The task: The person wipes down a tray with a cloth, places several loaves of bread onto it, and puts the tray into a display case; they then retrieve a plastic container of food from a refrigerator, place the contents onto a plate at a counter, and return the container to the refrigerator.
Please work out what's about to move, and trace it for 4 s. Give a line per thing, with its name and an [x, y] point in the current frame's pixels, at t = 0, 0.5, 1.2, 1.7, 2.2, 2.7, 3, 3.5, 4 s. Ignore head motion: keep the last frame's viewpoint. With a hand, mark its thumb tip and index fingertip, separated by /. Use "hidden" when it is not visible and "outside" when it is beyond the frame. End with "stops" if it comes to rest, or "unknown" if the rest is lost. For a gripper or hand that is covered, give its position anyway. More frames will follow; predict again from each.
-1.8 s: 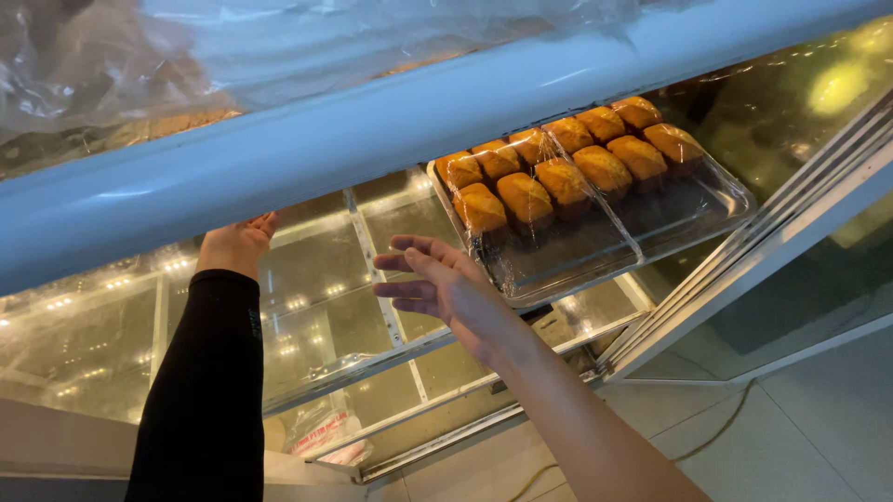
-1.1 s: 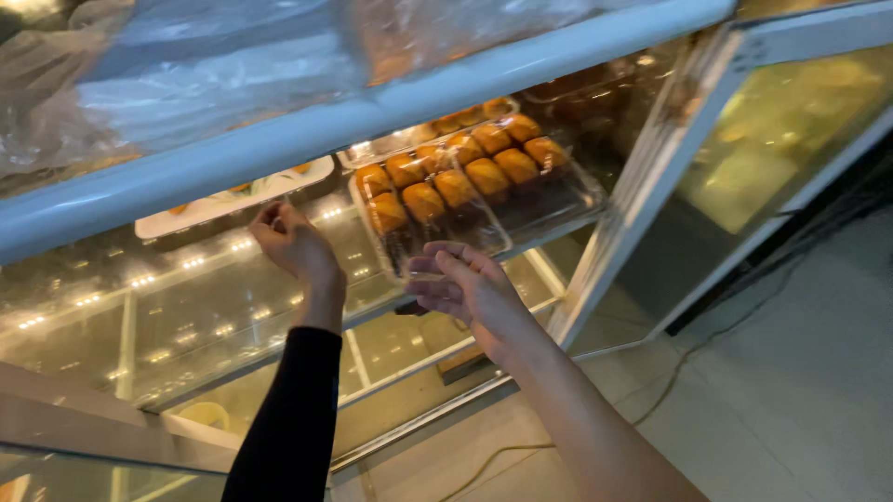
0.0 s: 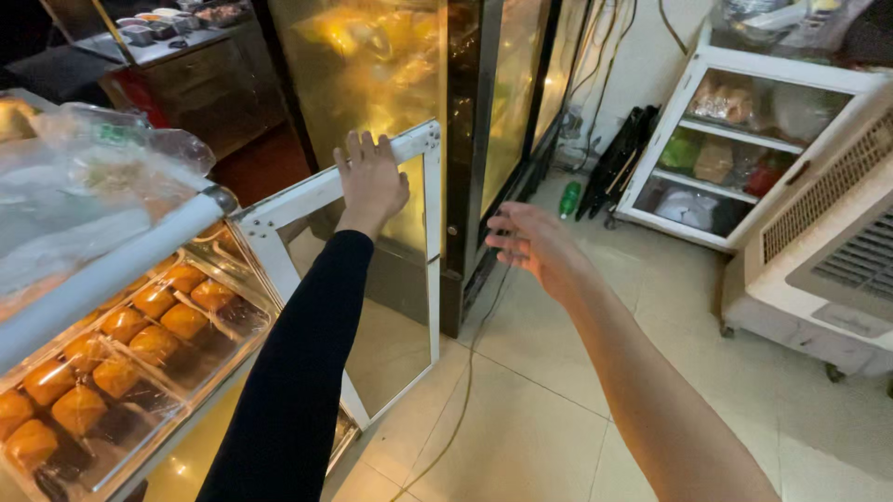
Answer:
white-framed glass door: [373, 286] [396, 280] [360, 340] [257, 407] [171, 377] [158, 353] [163, 333] [79, 412] hidden
left hand: [402, 174]/[380, 130] [436, 187]/[415, 152] [347, 259]/[339, 210] [74, 354]/[21, 330] [51, 321]/outside [49, 307]/outside [46, 308]/outside [269, 363]/[241, 311] [641, 356]/[646, 311]
right hand: [517, 210]/[505, 207] [499, 175]/[535, 171] [390, 272]/[381, 255] [212, 363]/[191, 321] [128, 354]/[78, 291] [123, 342]/[87, 269] [134, 342]/[110, 269] [348, 317]/[349, 314] outside/[835, 314]

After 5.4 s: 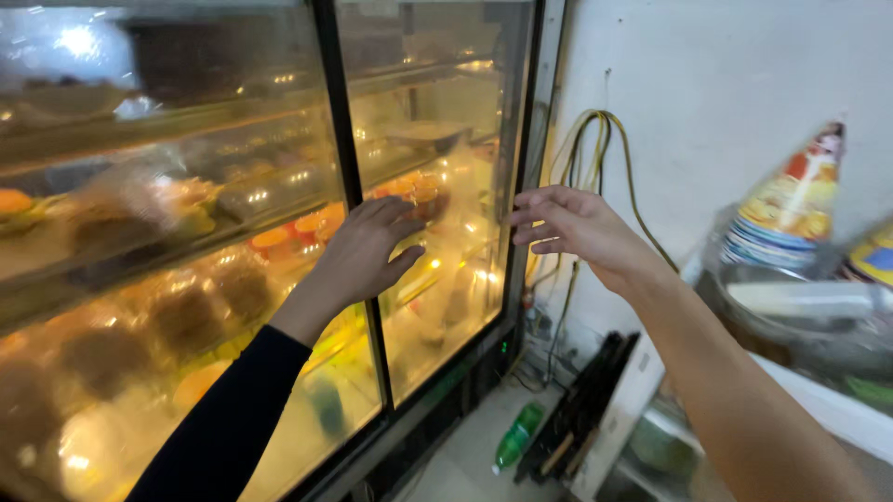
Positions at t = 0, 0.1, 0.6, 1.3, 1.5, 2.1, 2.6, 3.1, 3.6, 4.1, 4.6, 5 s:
black-framed sliding glass refrigerator door: [440, 195] [440, 195] [440, 195] [336, 128] [331, 128] [266, 150] [109, 201] [109, 201] [109, 201] [109, 201] [109, 201] [289, 230]
clear plastic food container: hidden hidden hidden hidden hidden hidden [257, 56] [257, 56] [285, 68] [343, 100] [448, 183] [504, 194]
translucent blue plastic lid: hidden hidden hidden hidden hidden hidden [251, 29] [251, 29] [281, 36] [338, 60] [452, 154] [512, 171]
left hand: [418, 253]/[417, 227] [419, 228]/[419, 205] [443, 150]/[442, 139] [444, 115]/[441, 113] [445, 114]/[441, 112] [397, 141]/[391, 139] [341, 99]/[321, 88] [271, 43]/[251, 24] [285, 41]/[272, 29] [357, 108]/[335, 81] [326, 209]/[293, 192] [398, 178]/[384, 154]
right hand: [536, 201]/[519, 203] [516, 174]/[501, 178] [501, 122]/[491, 131] [499, 98]/[485, 108] [485, 99]/[472, 111] [438, 85]/[426, 93] [369, 68]/[358, 76] [319, 60]/[311, 68] [329, 42]/[328, 62] [394, 73]/[370, 78] [506, 153]/[476, 151] [552, 176]/[530, 175]

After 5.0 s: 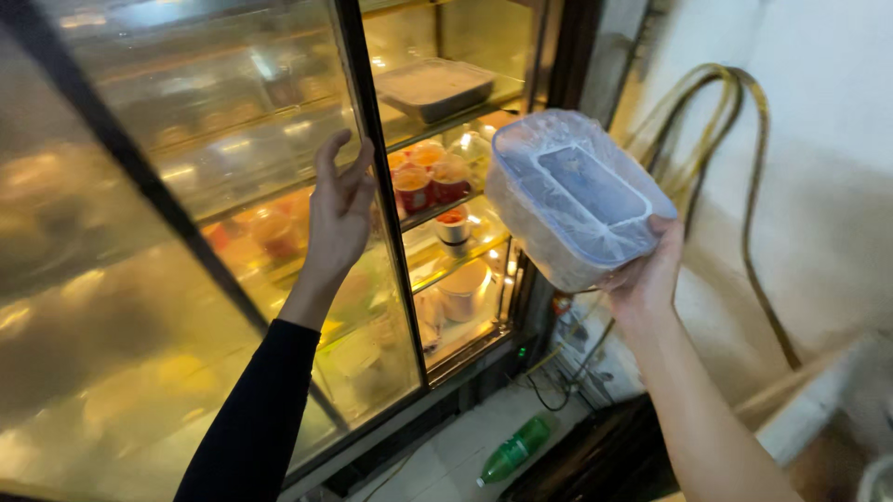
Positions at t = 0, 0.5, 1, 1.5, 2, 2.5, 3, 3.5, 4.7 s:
black-framed sliding glass refrigerator door: [223, 223] [359, 167] [399, 149] [409, 186] hidden hidden hidden hidden hidden
clear plastic food container: [565, 220] [606, 257] [606, 268] [596, 316] outside hidden hidden hidden hidden
translucent blue plastic lid: [586, 185] [629, 229] [628, 241] [623, 298] hidden hidden hidden hidden hidden
left hand: [368, 180]/[347, 136] [494, 145]/[497, 82] [532, 136]/[534, 77] [548, 201]/[531, 172] outside unknown
right hand: [657, 219]/[619, 200] [683, 268]/[662, 258] [677, 288]/[657, 276] [677, 366]/[662, 339] unknown

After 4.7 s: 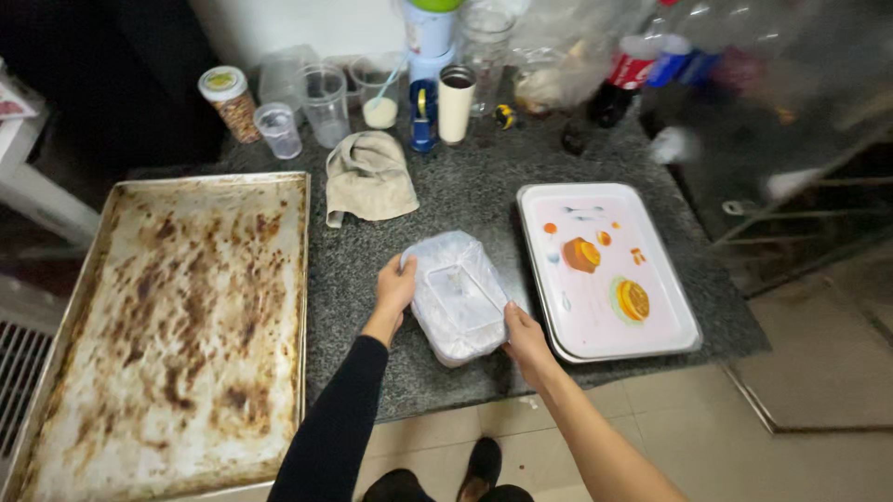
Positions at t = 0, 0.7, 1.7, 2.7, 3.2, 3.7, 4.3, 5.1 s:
clear plastic food container: [456, 310] [429, 251] [424, 250] [417, 247] [417, 249] [424, 242] stops
translucent blue plastic lid: [458, 293] [428, 237] [425, 227] [421, 212] [354, 146] [304, 223] stops
left hand: [412, 259]/[410, 256] [436, 295]/[438, 263] [449, 276]/[446, 259] [454, 241]/[447, 228] [321, 133]/[313, 123] [249, 213]/[238, 217] outside outside
right hand: [510, 304]/[497, 305] [470, 245]/[459, 254] [480, 247]/[467, 249] [459, 257]/[451, 248] [464, 262]/[455, 266] [465, 95]/[453, 92] outside outside

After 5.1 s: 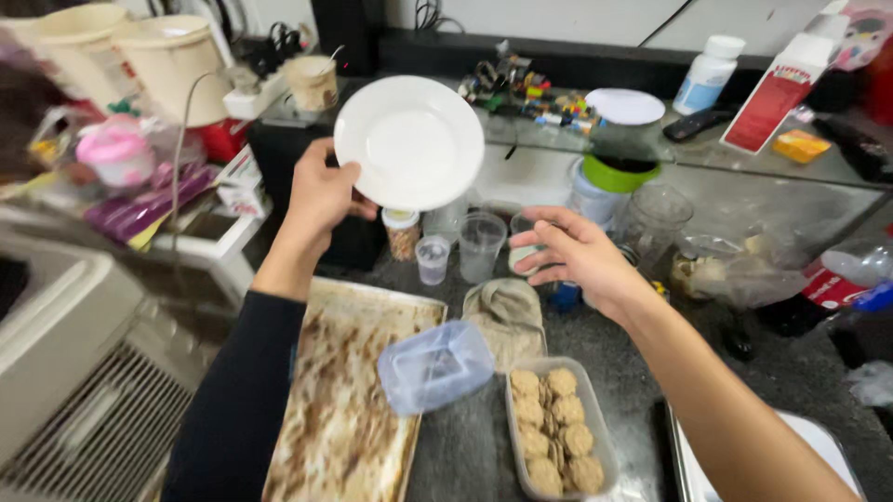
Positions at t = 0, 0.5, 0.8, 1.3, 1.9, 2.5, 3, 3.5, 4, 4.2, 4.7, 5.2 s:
round white plate: [409, 142] outside outside outside outside stops
round beige cookie: hidden hidden hidden hidden [531, 495] [532, 492] outside outside outside stops
round beige cookie: hidden hidden hidden hidden outside [575, 501] [562, 495] outside outside stops
left hand: [354, 164]/[353, 147] outside outside outside outside/[545, 489] outside/[544, 494] [467, 499]/[446, 500] outside [554, 455]/[549, 434] [552, 434]/[548, 435] [542, 428]/[539, 422] [548, 434]/[545, 426]
right hand: [540, 223]/[523, 214] outside outside outside outside/[577, 486] outside/[570, 488] outside/[547, 478] outside [596, 438]/[589, 424] [587, 446]/[579, 431] [578, 439]/[567, 422] [587, 447]/[565, 425]

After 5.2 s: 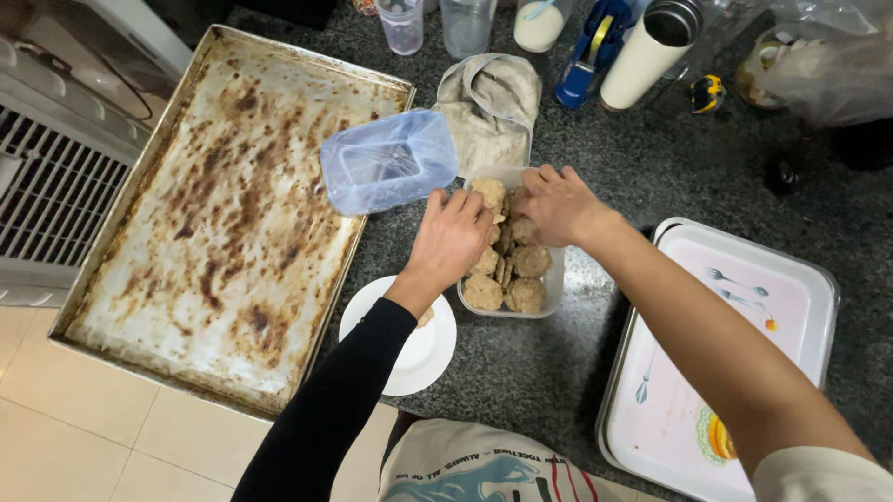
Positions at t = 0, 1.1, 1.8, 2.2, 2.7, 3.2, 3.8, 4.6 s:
round beige cookie: [490, 230] [384, 321] [383, 326] [383, 328] [383, 328] [383, 328] [383, 328] hidden
round beige cookie: [523, 223] [416, 307] [409, 318] [409, 318] [409, 318] [409, 318] [409, 318] hidden
round beige cookie: [487, 192] [487, 192] hidden hidden [495, 191] [449, 211] [389, 363] [389, 370]
round beige cookie: [525, 197] [525, 197] [525, 197] [519, 199] [519, 200] [519, 208] [393, 316] [403, 338]
left hand: [483, 230]/[483, 221] [370, 337]/[364, 330] [488, 199]/[487, 196] [478, 202]/[477, 199] [482, 193]/[481, 188] [456, 215]/[448, 202] [385, 364]/[380, 361] [444, 247]/[446, 234]
right hand: [535, 245]/[518, 219] [411, 336]/[416, 323] [537, 212]/[533, 186] [528, 195]/[523, 193] [532, 194]/[518, 187] [533, 218]/[520, 206] [395, 317]/[408, 298] [517, 223]/[522, 213]

